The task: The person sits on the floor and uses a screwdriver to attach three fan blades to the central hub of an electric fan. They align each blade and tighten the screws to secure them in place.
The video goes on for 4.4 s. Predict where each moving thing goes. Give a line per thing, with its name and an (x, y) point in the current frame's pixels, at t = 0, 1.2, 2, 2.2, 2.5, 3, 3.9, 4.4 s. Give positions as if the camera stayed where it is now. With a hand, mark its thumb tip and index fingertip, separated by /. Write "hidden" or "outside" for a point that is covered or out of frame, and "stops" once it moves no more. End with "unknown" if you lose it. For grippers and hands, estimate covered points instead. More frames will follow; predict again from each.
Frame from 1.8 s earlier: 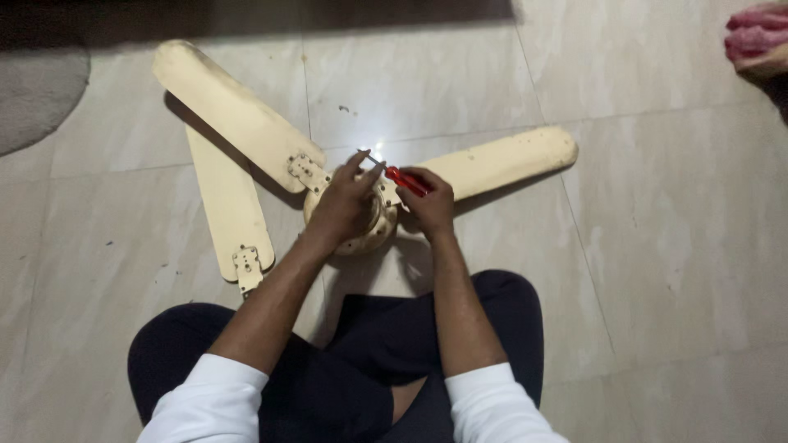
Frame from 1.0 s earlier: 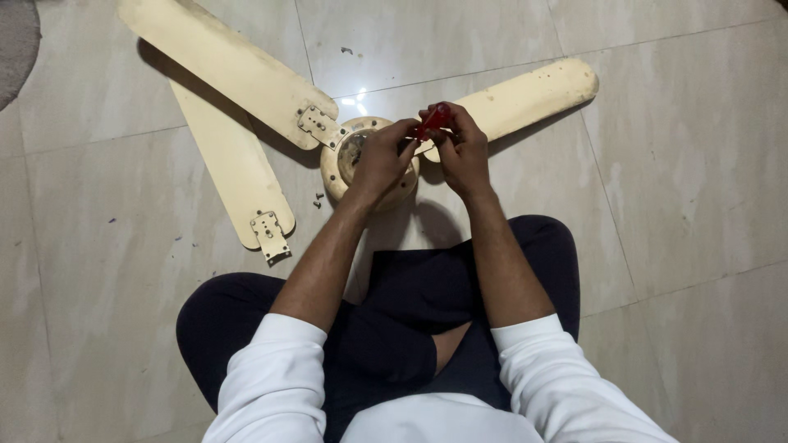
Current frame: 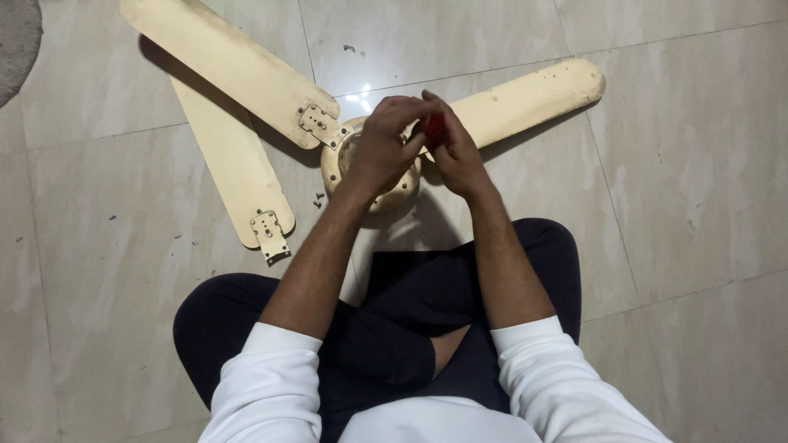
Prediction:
left hand: (429, 132)/(438, 106) (425, 137)/(443, 102) (433, 127)/(437, 104) (429, 121)/(435, 96) (443, 140)/(434, 112) (431, 128)/(438, 99) (430, 125)/(432, 111) (430, 141)/(453, 111)
right hand: (429, 142)/(426, 104) (422, 140)/(426, 125) (420, 149)/(420, 120) (425, 139)/(418, 117) (419, 138)/(435, 126) (422, 138)/(430, 126) (425, 140)/(418, 111) (424, 134)/(433, 122)

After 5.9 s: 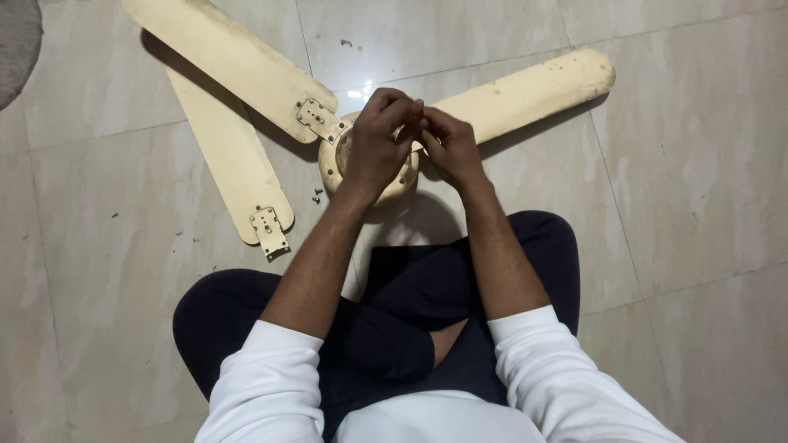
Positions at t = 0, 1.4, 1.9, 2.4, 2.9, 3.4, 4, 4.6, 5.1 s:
red-handled screwdriver: (416, 123) (424, 112) (419, 114) (421, 114) (413, 100) (421, 106) (422, 98) (427, 104) (385, 124)
left hand: (421, 121)/(419, 108) (420, 123)/(430, 95) (422, 120)/(426, 94) (425, 121)/(425, 93) (427, 101)/(416, 89) (425, 105)/(428, 92) (433, 98)/(429, 82) (440, 111)/(443, 82) (377, 141)/(381, 105)
right hand: (422, 135)/(416, 111) (415, 122)/(423, 104) (414, 123)/(422, 103) (417, 124)/(423, 100) (410, 110)/(419, 98) (420, 114)/(418, 83) (423, 118)/(418, 92) (420, 114)/(425, 96) (385, 137)/(390, 111)

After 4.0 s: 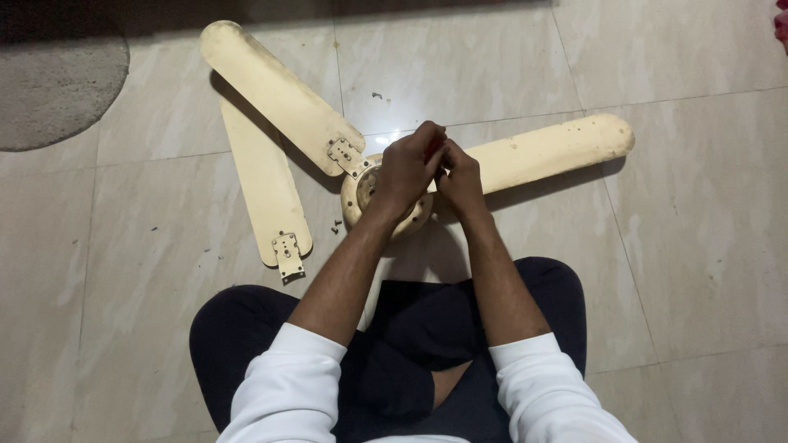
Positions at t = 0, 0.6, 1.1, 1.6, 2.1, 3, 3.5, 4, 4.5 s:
red-handled screwdriver: (435, 146) (439, 152) (401, 168) (350, 196) (349, 189) (343, 172) (343, 173) (273, 217) (283, 228)
cream fan hub with two blades: (385, 196) (385, 196) (385, 196) (378, 204) (372, 188) (364, 149) (373, 157) (414, 160) (414, 160)
cream fan blade with bracket: (265, 185) (265, 185) (265, 185) (265, 185) (265, 185) (265, 185) (265, 185) (265, 185) (279, 195)
left hand: (444, 147)/(441, 133) (449, 158)/(453, 134) (392, 182)/(398, 152) (358, 222)/(346, 186) (369, 220)/(344, 171) (359, 182)/(339, 160) (350, 181)/(335, 161) (288, 210)/(274, 219) (302, 220)/(296, 230)
right hand: (436, 165)/(432, 141) (434, 161)/(439, 146) (400, 179)/(406, 157) (379, 248)/(394, 184) (382, 227)/(390, 165) (394, 185)/(377, 132) (389, 201)/(399, 167) (340, 216)/(344, 201) (328, 214)/(337, 194)

